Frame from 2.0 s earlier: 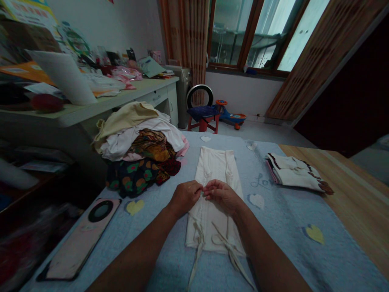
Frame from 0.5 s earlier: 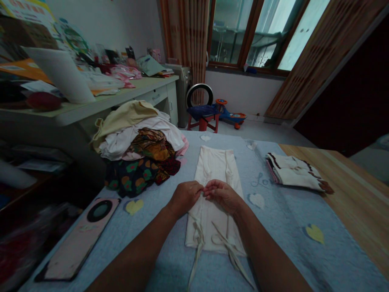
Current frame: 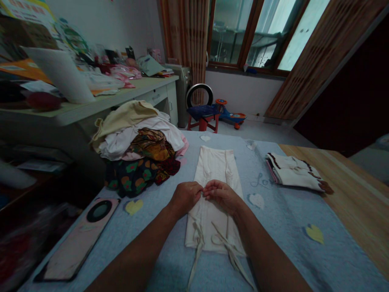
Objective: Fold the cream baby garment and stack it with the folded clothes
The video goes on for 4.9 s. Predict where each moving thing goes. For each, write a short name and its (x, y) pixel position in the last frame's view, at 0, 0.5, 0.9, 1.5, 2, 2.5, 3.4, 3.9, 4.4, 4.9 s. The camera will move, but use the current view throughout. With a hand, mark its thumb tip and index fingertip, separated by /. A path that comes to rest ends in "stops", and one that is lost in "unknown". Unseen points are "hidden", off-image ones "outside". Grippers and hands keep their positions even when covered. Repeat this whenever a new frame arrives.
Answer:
left hand: (199, 192)/(202, 193) (202, 190)/(204, 190) (203, 187)/(203, 190) (204, 190)/(200, 191) (202, 191)/(198, 191) (200, 187)/(196, 189) (203, 189)/(204, 190) (204, 191)/(205, 193) stops

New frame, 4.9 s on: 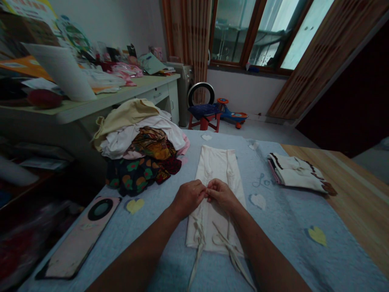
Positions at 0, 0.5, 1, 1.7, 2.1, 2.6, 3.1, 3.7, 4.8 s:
left hand: (204, 192)/(204, 194) (204, 192)/(204, 195) (203, 192)/(204, 196) (203, 192)/(204, 195) (203, 192)/(204, 195) (203, 192)/(204, 195) (205, 188)/(207, 191) (204, 187)/(205, 188) (199, 178)/(197, 183)

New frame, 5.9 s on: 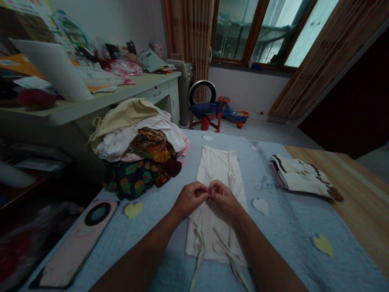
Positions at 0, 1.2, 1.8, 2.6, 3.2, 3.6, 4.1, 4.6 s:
left hand: (208, 194)/(209, 195) (207, 194)/(209, 195) (204, 193)/(207, 194) (201, 194)/(203, 196) (200, 195)/(202, 197) (199, 195)/(200, 197) (196, 190)/(196, 192) (194, 183)/(193, 190)

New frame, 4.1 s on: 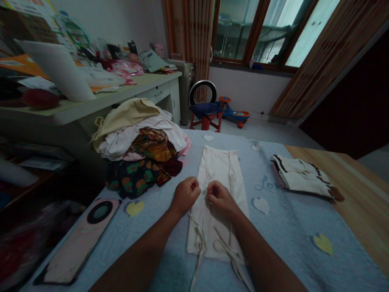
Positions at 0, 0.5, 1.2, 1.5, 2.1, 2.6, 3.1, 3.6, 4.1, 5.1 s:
left hand: (197, 189)/(197, 191) (195, 182)/(194, 189) (195, 184)/(198, 184) (195, 184)/(198, 184) (196, 184)/(198, 184) (194, 180)/(194, 183) (186, 174)/(187, 173) (186, 179)/(187, 179) (205, 191)/(207, 193) (205, 187)/(206, 188)

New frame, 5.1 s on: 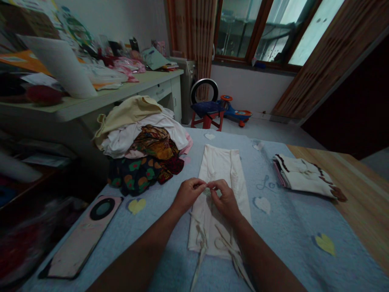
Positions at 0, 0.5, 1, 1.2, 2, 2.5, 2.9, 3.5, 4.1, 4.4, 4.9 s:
left hand: (206, 185)/(207, 187) (205, 185)/(203, 186) (206, 186)/(203, 188) (208, 188)/(205, 189) (207, 188)/(206, 189) (207, 189)/(206, 190) (208, 191)/(207, 191) (204, 185)/(204, 187) (206, 193)/(210, 187) (208, 197)/(213, 187) (208, 198)/(211, 189)
right hand: (212, 191)/(208, 188) (213, 194)/(205, 188) (211, 192)/(207, 188) (208, 189)/(208, 190) (210, 189)/(210, 191) (209, 191)/(210, 192) (211, 192)/(212, 194) (211, 190)/(214, 196) (217, 189)/(212, 185) (213, 190)/(206, 180) (214, 191)/(210, 178)

